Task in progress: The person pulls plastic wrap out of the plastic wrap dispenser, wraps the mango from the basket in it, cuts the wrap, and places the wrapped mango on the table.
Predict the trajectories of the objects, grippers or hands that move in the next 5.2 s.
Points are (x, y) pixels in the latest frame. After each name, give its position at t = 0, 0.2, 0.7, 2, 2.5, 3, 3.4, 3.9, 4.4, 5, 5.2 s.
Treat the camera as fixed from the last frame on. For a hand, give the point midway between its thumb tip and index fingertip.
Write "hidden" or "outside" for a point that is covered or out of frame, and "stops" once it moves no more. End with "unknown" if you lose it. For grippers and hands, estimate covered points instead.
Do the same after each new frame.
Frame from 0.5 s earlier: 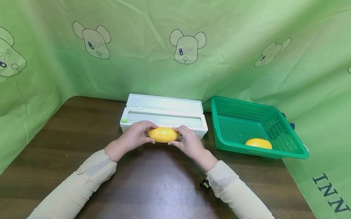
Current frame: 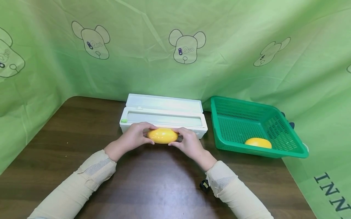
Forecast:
right hand: (173, 138) (173, 138) (174, 139) (174, 140) (178, 139) (185, 136) (175, 141) stops

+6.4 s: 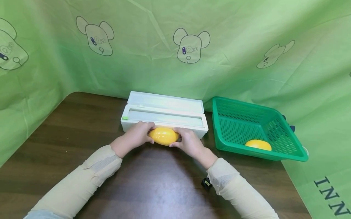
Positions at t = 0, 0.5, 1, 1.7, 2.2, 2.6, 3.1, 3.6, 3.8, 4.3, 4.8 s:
right hand: (173, 139) (173, 141) (173, 142) (176, 144) (175, 143) (175, 144) (174, 143) (174, 142) (174, 143) (174, 142) (176, 146)

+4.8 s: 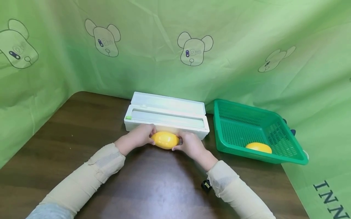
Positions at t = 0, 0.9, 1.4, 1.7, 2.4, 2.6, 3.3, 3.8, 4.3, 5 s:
green slide cutter of the wrap dispenser: (129, 117) (129, 117) (129, 117) (129, 117) (129, 117) (129, 117) (129, 117) (129, 117) (130, 118) (147, 120)
left hand: (157, 140) (158, 142) (158, 142) (158, 142) (145, 121) (139, 117) (136, 116) stops
right hand: (178, 146) (177, 142) (177, 143) (177, 144) (177, 144) (178, 144) (162, 132) (136, 118) (134, 120) (150, 121)

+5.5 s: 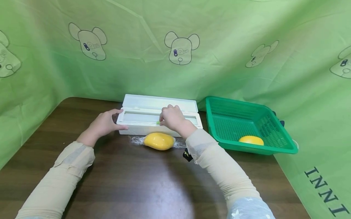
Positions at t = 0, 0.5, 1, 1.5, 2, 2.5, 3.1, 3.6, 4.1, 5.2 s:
green slide cutter of the wrap dispenser: (159, 123) (168, 124) (185, 124) (195, 126) (198, 126) stops
left hand: (127, 119) (126, 119) (126, 119) (127, 119) (126, 120) (127, 117) (146, 127) (145, 129) (143, 134) (151, 146)
right hand: (162, 124) (173, 126) (190, 127) (204, 128) (206, 127) (193, 125) (179, 129) (179, 131) (179, 136) (171, 138)

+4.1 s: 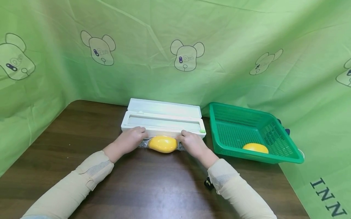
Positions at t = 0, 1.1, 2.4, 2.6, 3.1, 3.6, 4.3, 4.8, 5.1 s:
yellow mango in clear plastic wrap: (163, 144) (163, 144) (169, 131) (169, 132) (170, 134) (170, 134) (170, 136) (171, 135) (170, 138)
left hand: (147, 137) (154, 149) (164, 119) (163, 118) (163, 120) (169, 124) (165, 125) stops
right hand: (182, 140) (174, 142) (184, 124) (184, 125) (186, 123) (185, 120) (183, 123) (187, 124) (186, 128)

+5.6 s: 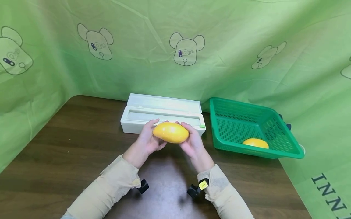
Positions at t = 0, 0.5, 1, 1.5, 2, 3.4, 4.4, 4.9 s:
yellow mango in clear plastic wrap: (171, 133) (169, 135) (168, 135) (168, 136) (167, 139) (168, 148) (166, 144) (168, 143)
left hand: (167, 122) (164, 125) (161, 125) (161, 128) (162, 133) (169, 139) (167, 136) (167, 133)
right hand: (185, 123) (178, 126) (179, 132) (181, 133) (178, 136) (179, 139) (181, 137) (183, 137)

